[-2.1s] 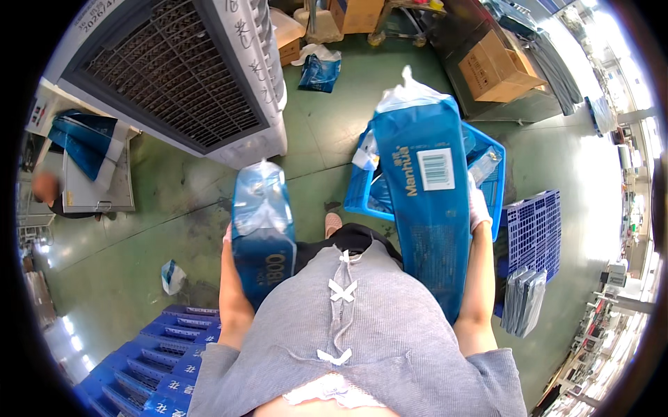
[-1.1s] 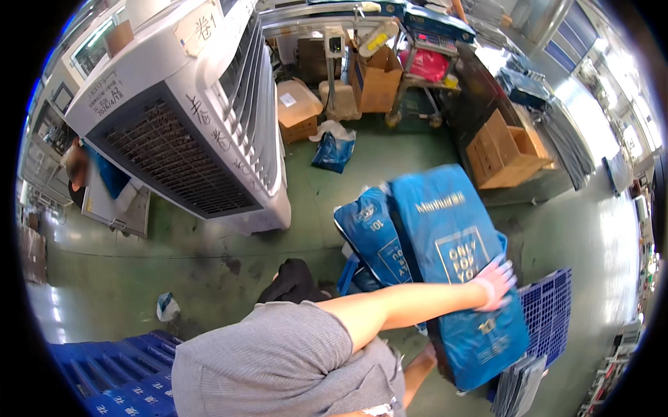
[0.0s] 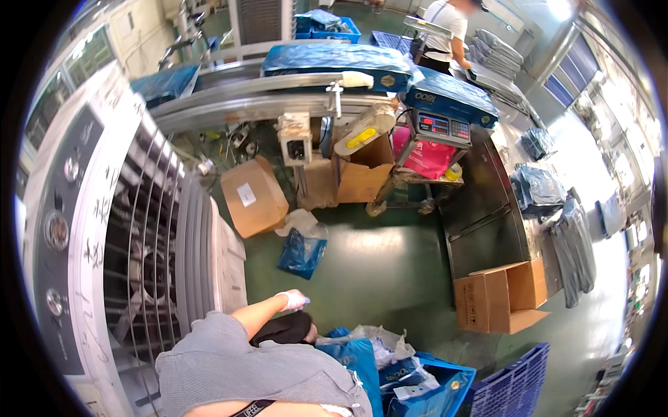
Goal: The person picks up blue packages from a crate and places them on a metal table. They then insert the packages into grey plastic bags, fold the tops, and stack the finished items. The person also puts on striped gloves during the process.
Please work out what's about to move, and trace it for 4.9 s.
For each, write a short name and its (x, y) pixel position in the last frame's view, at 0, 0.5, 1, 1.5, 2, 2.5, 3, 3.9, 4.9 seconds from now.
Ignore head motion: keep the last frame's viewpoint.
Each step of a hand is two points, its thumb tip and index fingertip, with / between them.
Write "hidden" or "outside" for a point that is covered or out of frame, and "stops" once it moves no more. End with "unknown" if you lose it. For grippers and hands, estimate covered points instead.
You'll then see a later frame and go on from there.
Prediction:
blue tissue package: (540, 188) (540, 188) (540, 188) (544, 185) (542, 188) (543, 189) (547, 178) (592, 281) hidden
left hand: (308, 303)/(304, 308) (397, 185)/(396, 190) (469, 186)/(467, 190) (516, 182)/(513, 183) (509, 182)/(507, 185) (524, 175)/(517, 186) (518, 175)/(514, 184) (582, 257)/(577, 275) (522, 151)/(521, 153)
right hand: (378, 368)/(374, 368) (372, 330)/(367, 336) (505, 230)/(503, 228) (524, 208)/(520, 209) (534, 224)/(527, 229) (538, 215)/(527, 220) (541, 187)/(544, 200) (552, 260)/(556, 295) (545, 203)/(544, 204)

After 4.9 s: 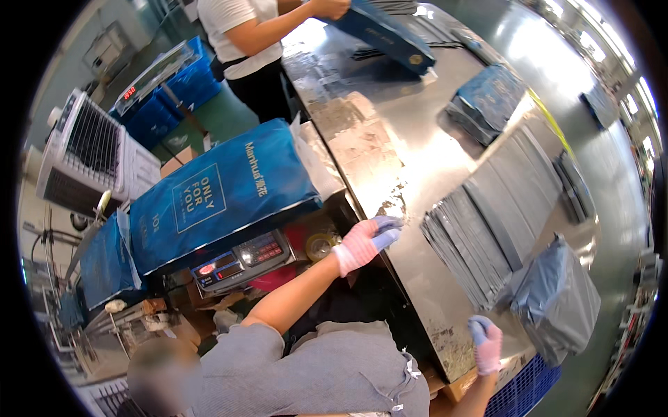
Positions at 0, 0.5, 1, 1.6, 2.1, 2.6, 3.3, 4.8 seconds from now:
blue tissue package: (224, 195) (231, 201) (233, 193) (372, 151) (510, 183) stops
left hand: (395, 234)/(399, 227) (143, 235)/(128, 238) (155, 214)/(140, 218) (264, 164)/(248, 153) (411, 213)/(409, 199) (462, 196)/(457, 196) (454, 194)/(452, 193) (528, 302)/(533, 293)
right hand: (473, 325)/(471, 320) (357, 189)/(361, 175) (350, 177)/(350, 181) (523, 141)/(521, 141) (517, 238)/(519, 232) (495, 257)/(489, 256) (479, 257)/(471, 262) (518, 270)/(515, 262)

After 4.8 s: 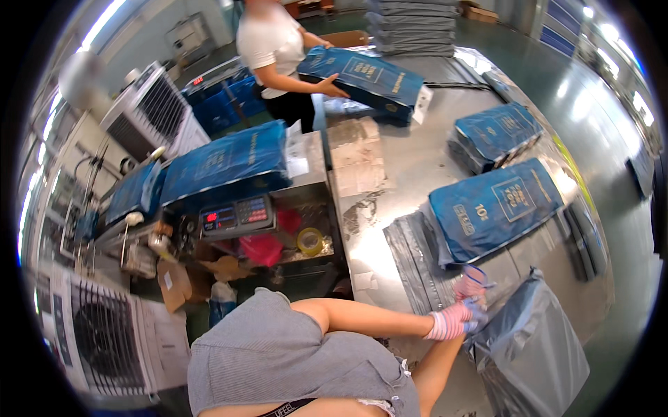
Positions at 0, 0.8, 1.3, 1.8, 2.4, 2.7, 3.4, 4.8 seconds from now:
grey plastic mailer bag: (532, 349) (532, 349) (537, 349) (511, 344) (381, 312) (372, 303) (402, 328) (407, 347)
blue tissue package: hidden hidden hidden hidden hidden hidden (363, 314) (345, 317)
left hand: (476, 322)/(485, 316) (538, 354)/(550, 312) (507, 340)/(498, 329) (454, 344)/(441, 339) (328, 296)/(331, 288) (330, 284)/(331, 282) (308, 299)/(305, 298) (340, 288)/(351, 267)
right hand: (475, 291)/(477, 287) (549, 353)/(559, 345) (539, 298)/(544, 286) (483, 372)/(487, 367) (332, 305)/(336, 309) (322, 294)/(331, 287) (422, 302)/(419, 302) (370, 301)/(378, 290)

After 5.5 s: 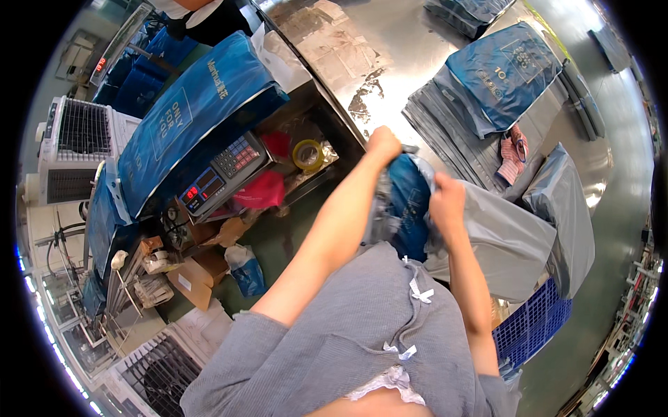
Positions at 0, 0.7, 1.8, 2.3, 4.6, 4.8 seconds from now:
grey plastic mailer bag: (488, 240) (484, 240) (478, 243) (444, 237) (434, 238) (442, 237)
blue tissue package: (409, 208) (419, 215) (433, 216) (414, 210) stops
left hand: (389, 144)/(383, 144) (386, 213)/(376, 201) (392, 238)/(394, 239) (373, 234)/(380, 233) (377, 230)/(386, 223) (377, 230)/(381, 232)
right hand: (438, 193)/(435, 191) (421, 169)/(423, 152) (426, 159)/(423, 157) (419, 162)/(411, 157) unknown

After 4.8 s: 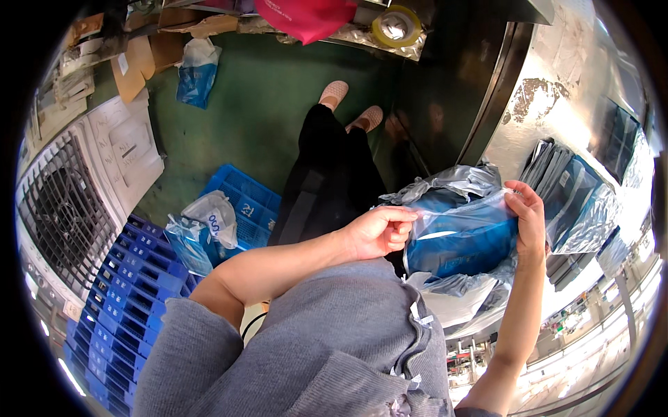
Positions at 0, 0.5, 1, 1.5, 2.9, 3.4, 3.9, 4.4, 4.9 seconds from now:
grey plastic mailer bag: (459, 295) (451, 310) (451, 288) (427, 244) (416, 322) (411, 371) hidden hidden hidden
blue tissue package: (461, 232) (444, 233) (435, 207) (429, 176) (444, 214) (453, 224) (448, 238) (445, 284) (447, 273)
left hand: (412, 211)/(414, 219) (420, 211)/(417, 202) (438, 223)/(451, 177) (450, 210)/(459, 160) (472, 147)/(463, 127) (475, 172)/(475, 136) (461, 209)/(471, 166) (462, 265)/(476, 237) (520, 262)/(519, 253)
right hand: (508, 195)/(506, 184) (498, 218)/(514, 205) (431, 310)/(432, 317) (423, 313)/(420, 307) (409, 306)/(412, 291) (388, 401)/(389, 395) (328, 337)/(322, 340) (431, 337)/(431, 339) (455, 331)/(445, 333)

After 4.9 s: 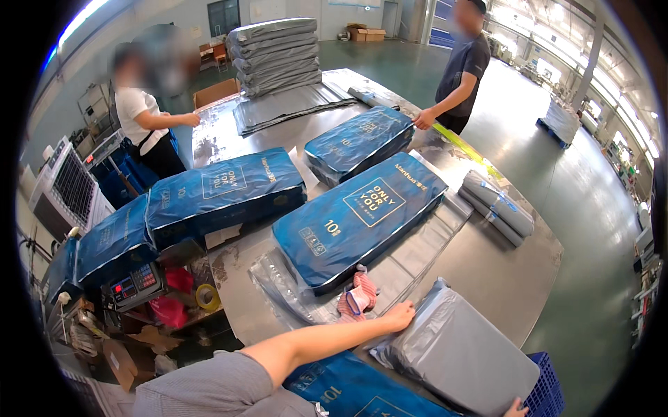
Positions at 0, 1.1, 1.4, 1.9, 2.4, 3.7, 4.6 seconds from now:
grey plastic mailer bag: (464, 352) (313, 364) (303, 368) (300, 369) (322, 375) (293, 347) (296, 290)
left hand: (414, 311)/(411, 308) (265, 312)/(275, 287) (301, 370)/(314, 347) (334, 366)/(335, 360) (298, 413)/(299, 405) (258, 375)/(249, 364) (341, 234)/(344, 229)
right hand: (518, 396)/(521, 406) outside (329, 377)/(332, 371) (336, 373)/(341, 370) (480, 361)/(479, 361) (362, 274)/(367, 278) (338, 272)/(350, 273)

